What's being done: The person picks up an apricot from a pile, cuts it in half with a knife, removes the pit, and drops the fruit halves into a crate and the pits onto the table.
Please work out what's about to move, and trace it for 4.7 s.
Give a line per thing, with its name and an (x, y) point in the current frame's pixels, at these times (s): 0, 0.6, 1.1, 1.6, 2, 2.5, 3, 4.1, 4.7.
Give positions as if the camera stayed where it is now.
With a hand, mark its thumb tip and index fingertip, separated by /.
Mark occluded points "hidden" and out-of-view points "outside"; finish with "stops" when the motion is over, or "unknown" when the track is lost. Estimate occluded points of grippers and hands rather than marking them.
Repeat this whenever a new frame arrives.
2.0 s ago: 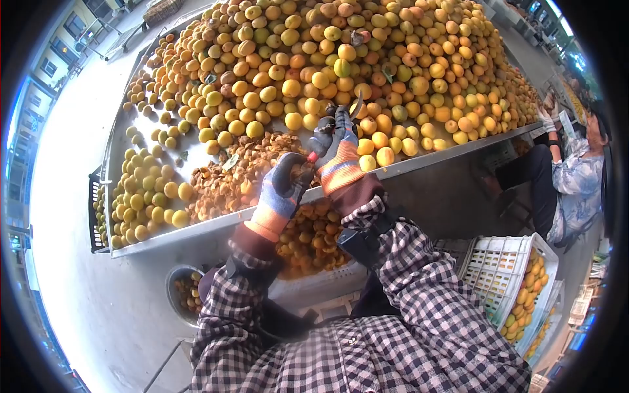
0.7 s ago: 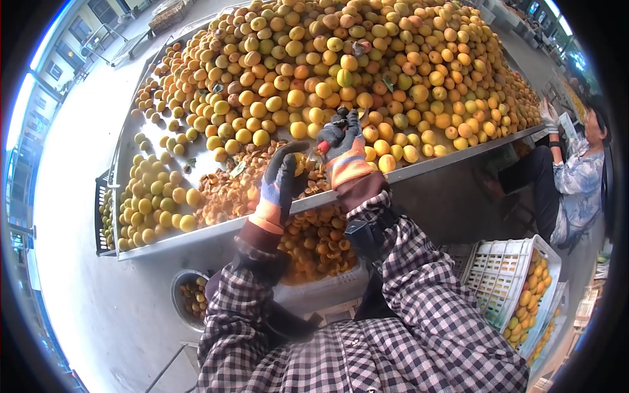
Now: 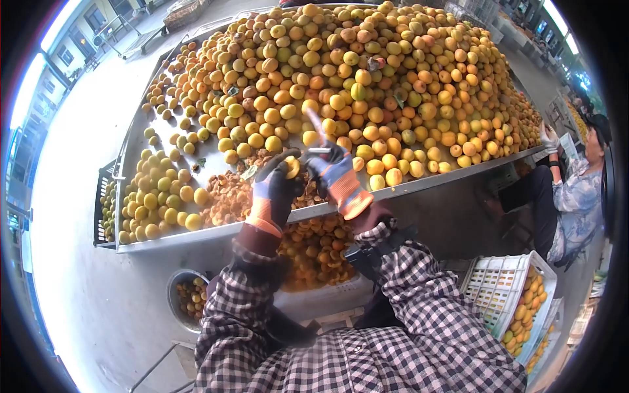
curved knife with red handle: (323, 140) (351, 150) (367, 157) (346, 157) (327, 170) (320, 173) (315, 176) hidden hidden
yellow-orange apricot: (291, 167) (319, 214) hidden hidden hidden hidden hidden hidden hidden
yellow apricot: (390, 161) hidden hidden (327, 172) (299, 165) (299, 170) (297, 171) (300, 167) (318, 161)
left hand: (289, 164)/(298, 154) (319, 208)/(331, 204) (339, 226)/(349, 218) (327, 188)/(319, 159) (310, 175)/(297, 148) (311, 182)/(303, 157) (311, 183)/(302, 162) (290, 165)/(307, 169) (306, 160)/(329, 166)
right hand: (307, 155)/(307, 151) (375, 143)/(382, 133) (368, 172)/(374, 155) (332, 172)/(332, 171) (325, 188)/(326, 175) (322, 196)/(318, 181) (311, 199)/(308, 185) (313, 189)/(306, 172) (317, 197)/(315, 172)

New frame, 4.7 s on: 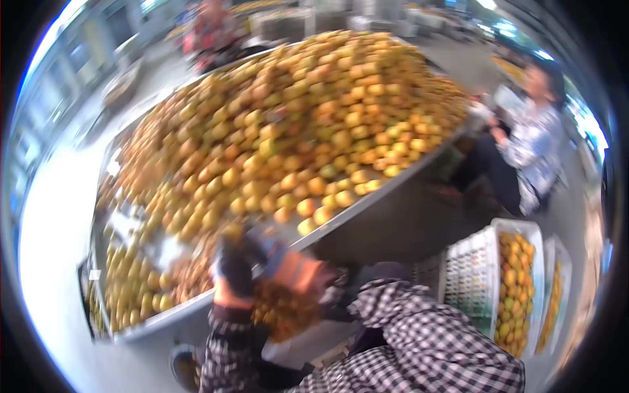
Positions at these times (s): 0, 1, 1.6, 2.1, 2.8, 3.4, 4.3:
curved knife with red handle: hidden (235, 238) (233, 235) (234, 239) (244, 222) (274, 188) (256, 198)
yellow apricot: (233, 233) (220, 239) (223, 236) (222, 239) (229, 238) (230, 244) (253, 254)
left hand: (223, 235)/(246, 234) (218, 242)/(228, 231) (227, 237)/(224, 226) (225, 243)/(223, 228) (226, 253)/(218, 225) (239, 253)/(238, 231) (266, 255)/(260, 241)
right hand: (246, 262)/(237, 241) (244, 259)/(243, 239) (241, 256)/(231, 227) (237, 258)/(230, 226) (241, 236)/(240, 221) (258, 208)/(250, 204) (240, 214)/(237, 206)

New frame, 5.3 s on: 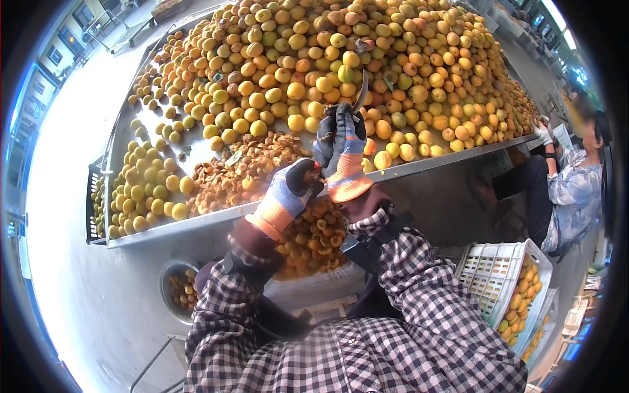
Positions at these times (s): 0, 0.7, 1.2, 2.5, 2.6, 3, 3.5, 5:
curved knife with red handle: (358, 104) (356, 114) (383, 102) (310, 149) (310, 148) (304, 153) (300, 159) (294, 159)
yellow apricot: (312, 176) (305, 161) (297, 187) hidden hidden hidden hidden hidden
yellow apricot: (382, 160) (382, 160) (382, 160) (279, 147) stops
left hand: (319, 187)/(317, 168) (295, 169)/(298, 153) (295, 164)/(312, 176) (288, 157)/(282, 136) (285, 156)/(279, 135) (292, 162)/(282, 138) (291, 166)/(288, 140) (281, 150)/(292, 151)
right hand: (345, 104)/(334, 119) (342, 109)/(333, 120) (366, 112)/(376, 107) (314, 164)/(313, 142) (320, 165)/(316, 147) (315, 176)/(311, 156) (305, 179)/(303, 159) (293, 177)/(296, 167)

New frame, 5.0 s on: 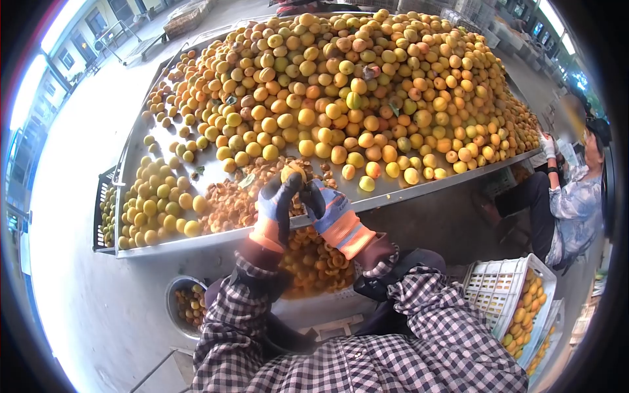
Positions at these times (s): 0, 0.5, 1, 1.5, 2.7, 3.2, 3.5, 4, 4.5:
curved knife with red handle: (306, 184) (311, 182) (299, 181) (321, 179) (385, 144) (383, 143) (371, 154) (408, 130) (406, 131)
yellow apricot: (293, 175) (302, 177) (294, 177) (291, 178) (323, 201) (325, 198) (326, 194) (280, 178) (283, 175)
left hand: (294, 175)/(303, 176) (308, 185)/(304, 168) (302, 183)/(298, 163) (280, 178)/(280, 157) (335, 209)/(332, 190) (331, 205)/(333, 186) (329, 200)/(335, 179) (299, 175)/(293, 171) (296, 184)/(292, 162)
right hand: (304, 200)/(307, 191) (310, 199)/(318, 170) (297, 200)/(300, 167) (316, 205)/(307, 175) (355, 150)/(345, 142) (370, 137)/(358, 141) (363, 141)/(353, 149) (396, 124)/(384, 125) (391, 132)/(385, 130)

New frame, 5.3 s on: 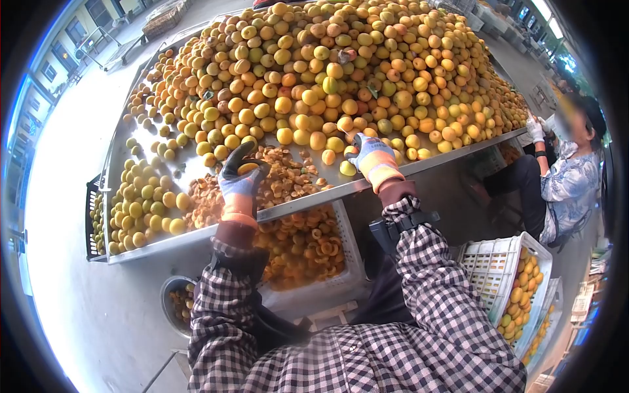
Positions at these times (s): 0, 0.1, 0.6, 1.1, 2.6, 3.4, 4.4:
curved knife with red handle: (351, 138) (351, 138) (352, 127) (334, 139) (285, 168) (283, 169) hidden
yellow apricot: (248, 168) (247, 168) (242, 166) (308, 226) hidden hidden hidden
orange apricot with red blush: hidden hidden hidden (313, 162) (250, 156) (246, 160) (264, 154)
left hand: (269, 168)/(251, 144) (268, 167)/(250, 142) (261, 164)/(241, 144) (309, 196)/(296, 163) (266, 163)/(274, 156) (271, 169)/(262, 152) (251, 155)/(278, 160)
right hand: (349, 157)/(358, 142) (349, 158)/(357, 143) (345, 150)/(358, 133) (319, 160)/(323, 151) (289, 188)/(290, 178) (282, 190)/(280, 176) (275, 185)/(282, 173)

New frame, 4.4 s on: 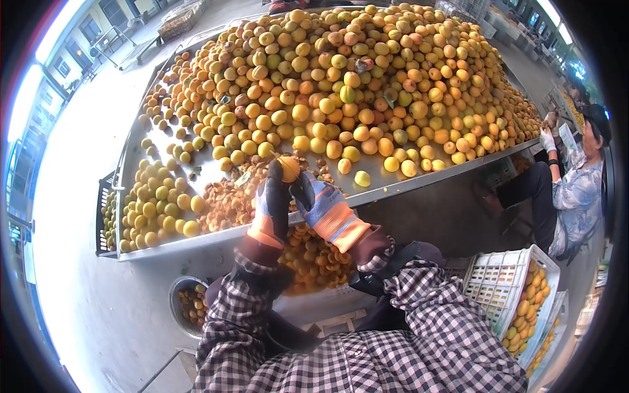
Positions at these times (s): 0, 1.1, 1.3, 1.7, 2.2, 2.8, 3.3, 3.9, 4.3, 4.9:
curved knife with red handle: hidden (313, 169) (325, 156) (370, 136) (366, 137) (362, 137) (378, 117) (384, 122) (316, 174) (315, 163)
orange apricot with red blush: (288, 169) (296, 170) (283, 174) (299, 182) (320, 197) hidden hidden hidden hidden hidden
orange apricot: (385, 146) (385, 146) (385, 146) (385, 146) (385, 146) (385, 146) (378, 140) (369, 131) (298, 178) (287, 176)
left hand: (269, 163)/(296, 169) (294, 186)/(298, 173) (287, 179)/(295, 166) (306, 192)/(313, 174) (331, 203)/(330, 183) (311, 203)/(321, 184) (291, 194)/(294, 184) (317, 198)/(319, 186) (304, 181)/(293, 162) (287, 180)/(294, 161)
right hand: (292, 193)/(300, 182) (303, 183)/(300, 156) (320, 177)/(310, 153) (347, 145)/(339, 139) (341, 144)/(331, 139) (347, 135)/(339, 139) (359, 121)/(361, 120) (365, 143)/(372, 128) (305, 194)/(301, 165) (313, 174)/(312, 159)

